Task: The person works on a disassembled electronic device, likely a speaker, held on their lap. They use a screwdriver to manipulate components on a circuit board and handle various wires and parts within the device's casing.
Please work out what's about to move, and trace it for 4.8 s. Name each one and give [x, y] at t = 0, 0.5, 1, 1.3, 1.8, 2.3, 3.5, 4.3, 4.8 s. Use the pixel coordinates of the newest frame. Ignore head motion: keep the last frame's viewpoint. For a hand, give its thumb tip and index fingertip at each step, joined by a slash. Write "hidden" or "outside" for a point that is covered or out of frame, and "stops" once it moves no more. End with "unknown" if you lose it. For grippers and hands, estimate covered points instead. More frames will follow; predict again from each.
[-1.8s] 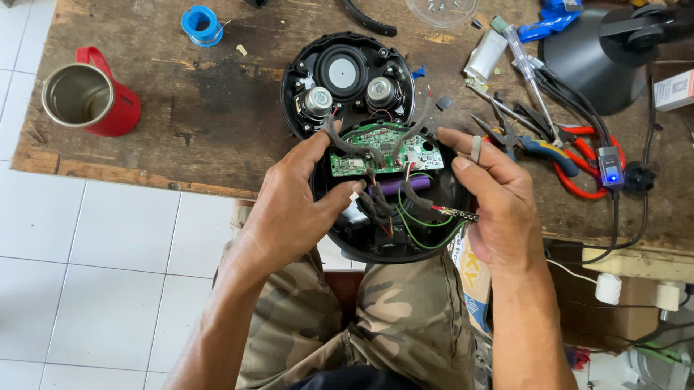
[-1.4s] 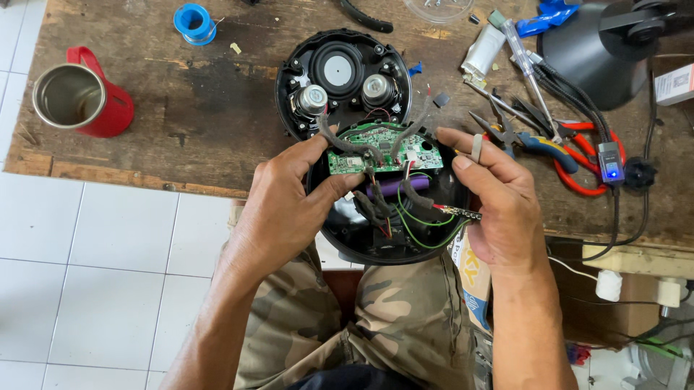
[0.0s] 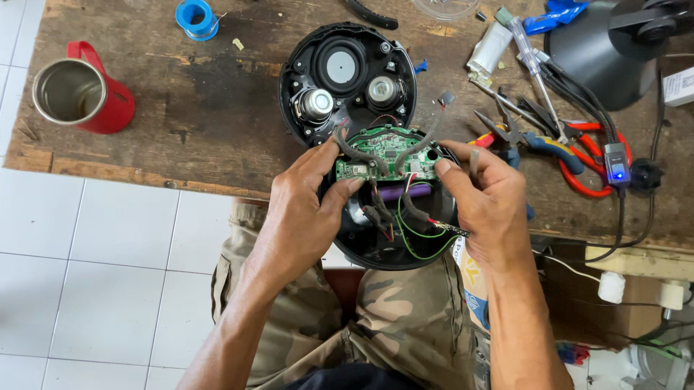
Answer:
left hand: [354, 178]/[349, 138] [357, 184]/[349, 129] [355, 179]/[350, 133] [363, 181]/[349, 135] [357, 185]/[342, 131] [355, 181]/[343, 133] [355, 182]/[347, 140] [347, 199]/[330, 138] [350, 202]/[328, 146]
right hand: [441, 163]/[439, 145] [437, 168]/[435, 150] [429, 169]/[429, 151] [422, 168]/[431, 148] [428, 170]/[431, 155] [423, 174]/[429, 160] [427, 173]/[429, 164] [435, 169]/[434, 163] [440, 164]/[436, 161]

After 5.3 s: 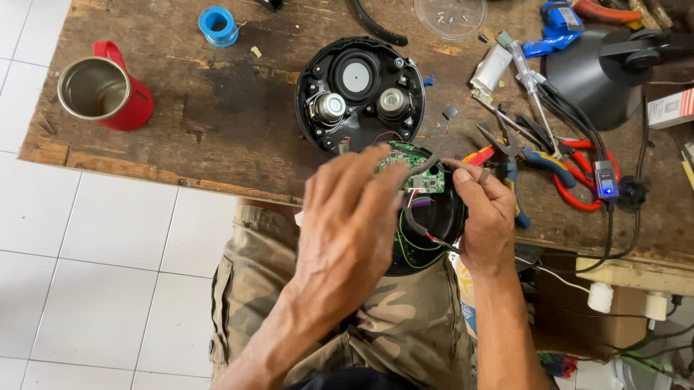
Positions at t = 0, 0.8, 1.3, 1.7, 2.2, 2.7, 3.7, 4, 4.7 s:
metal tweezers: [483, 179] [516, 213] [497, 220] [494, 216] [493, 214] [499, 215] [514, 218] [486, 223] [488, 223]
left hand: [395, 196]/[402, 163] [428, 187]/[422, 188] [430, 187]/[423, 188] [432, 187]/[423, 189] [435, 186]/[423, 189] [432, 189]/[422, 189] [429, 192]/[421, 189] [429, 192]/[422, 188] [435, 185]/[423, 189]
right hand: [459, 174]/[440, 163] [544, 183]/[508, 184] [488, 217]/[489, 209] [480, 210]/[479, 203] [481, 208]/[475, 200] [488, 208]/[484, 201] [504, 211]/[501, 201] [476, 214]/[469, 202] [478, 214]/[471, 203]

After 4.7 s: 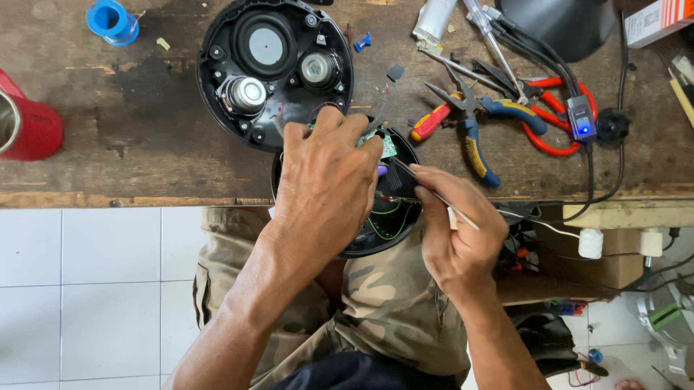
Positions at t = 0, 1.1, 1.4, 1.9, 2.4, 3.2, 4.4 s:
metal tweezers: [436, 194] [469, 195] [464, 186] [447, 187] [459, 188] [444, 185] [445, 181]
left hand: [378, 160]/[367, 165] [376, 164]/[369, 161] [371, 168]/[378, 148] [372, 169]/[379, 151] [371, 164]/[379, 149] [377, 160]/[370, 156] [378, 160]/[370, 155]
right hand: [424, 186]/[415, 174] [453, 187]/[456, 171] [448, 183]/[449, 169] [431, 179]/[424, 168] [444, 183]/[444, 168] [425, 176]/[419, 168] [427, 173]/[420, 168]

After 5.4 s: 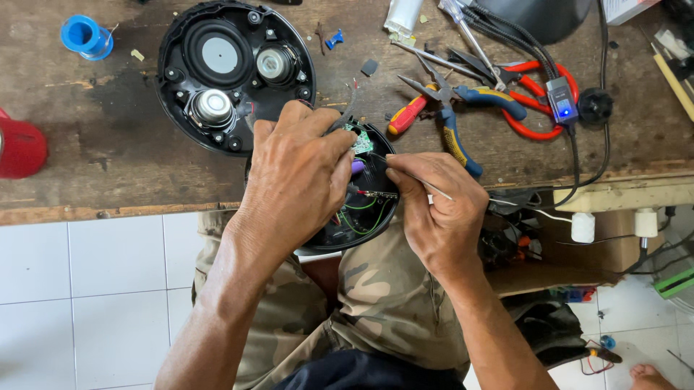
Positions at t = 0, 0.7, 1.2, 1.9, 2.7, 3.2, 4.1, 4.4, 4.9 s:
black speaker casing with green circuit board: [326, 186] [325, 188] [322, 190] [315, 197] [312, 199] [314, 197] [315, 195] [316, 189] [317, 187]
metal tweezers: [414, 178] [478, 168] [415, 177] [406, 184] [404, 185] [404, 184] [406, 182] [409, 173] [411, 173]
left hand: [355, 157]/[346, 156] [351, 153]/[342, 155] [354, 163]/[344, 151] [346, 163]/[336, 153] [343, 167]/[337, 153] [342, 165]/[334, 153] [347, 161]/[343, 149] [345, 150]/[343, 139] [344, 143]/[344, 131]
right hand: [392, 166]/[388, 161] [465, 160]/[458, 140] [392, 180]/[394, 159] [379, 185]/[382, 167] [379, 184]/[381, 167] [380, 183]/[381, 165] [382, 179]/[385, 163] [386, 170]/[388, 154] [387, 171]/[388, 153]

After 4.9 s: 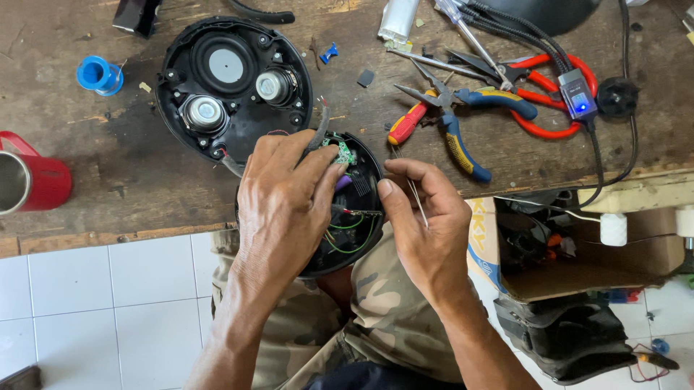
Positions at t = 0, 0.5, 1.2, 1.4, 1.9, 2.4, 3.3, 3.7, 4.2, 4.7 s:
metal tweezers: [411, 185] [410, 188] [406, 184] [401, 182] [381, 194] [400, 180] [400, 184] [401, 186] [392, 190] [402, 184]
left hand: [339, 160]/[338, 148] [342, 164]/[338, 157] [346, 162]/[332, 166] [345, 162]/[333, 164] [346, 161]/[331, 168] [345, 162]/[330, 167] [347, 161]/[333, 162] [345, 162]/[331, 165] [345, 164]/[334, 163] [346, 166]/[338, 157]
right hand: [386, 185]/[387, 166] [388, 186]/[388, 168] [392, 180]/[388, 173] [386, 177]/[381, 171] [374, 184]/[362, 181] [383, 176]/[380, 166] [384, 177]/[377, 170] [383, 179]/[380, 172] [384, 183]/[370, 176] [383, 176]/[379, 167]

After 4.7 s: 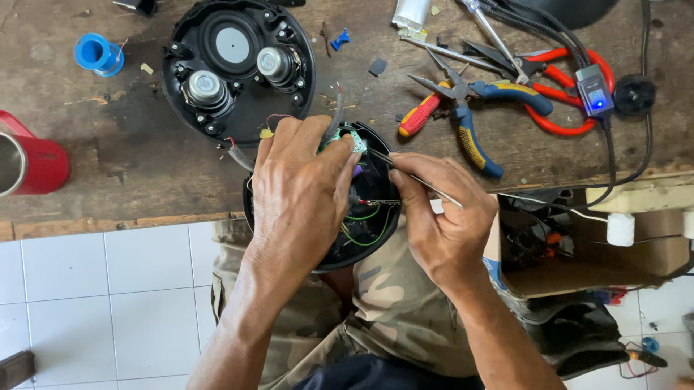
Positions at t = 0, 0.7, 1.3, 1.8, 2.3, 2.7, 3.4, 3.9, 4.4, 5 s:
metal tweezers: [415, 178] [418, 178] [405, 183] [409, 185] [412, 188] [408, 188] [408, 186] [407, 186] [462, 162] [394, 90]
left hand: [356, 158]/[348, 149] [356, 156]/[344, 155] [356, 159]/[346, 153] [355, 157]/[345, 151] [354, 159]/[346, 149] [354, 156]/[346, 153] [356, 158]/[346, 154] [357, 158]/[347, 153] [349, 158]/[343, 150] [338, 148]/[335, 138]
right hand: [395, 170]/[392, 160] [398, 171]/[396, 160] [388, 174]/[382, 168] [393, 177]/[388, 169] [396, 179]/[391, 173] [392, 180]/[388, 174] [391, 177]/[384, 171] [410, 178]/[385, 169] [454, 154]/[441, 142] [420, 123]/[396, 63]

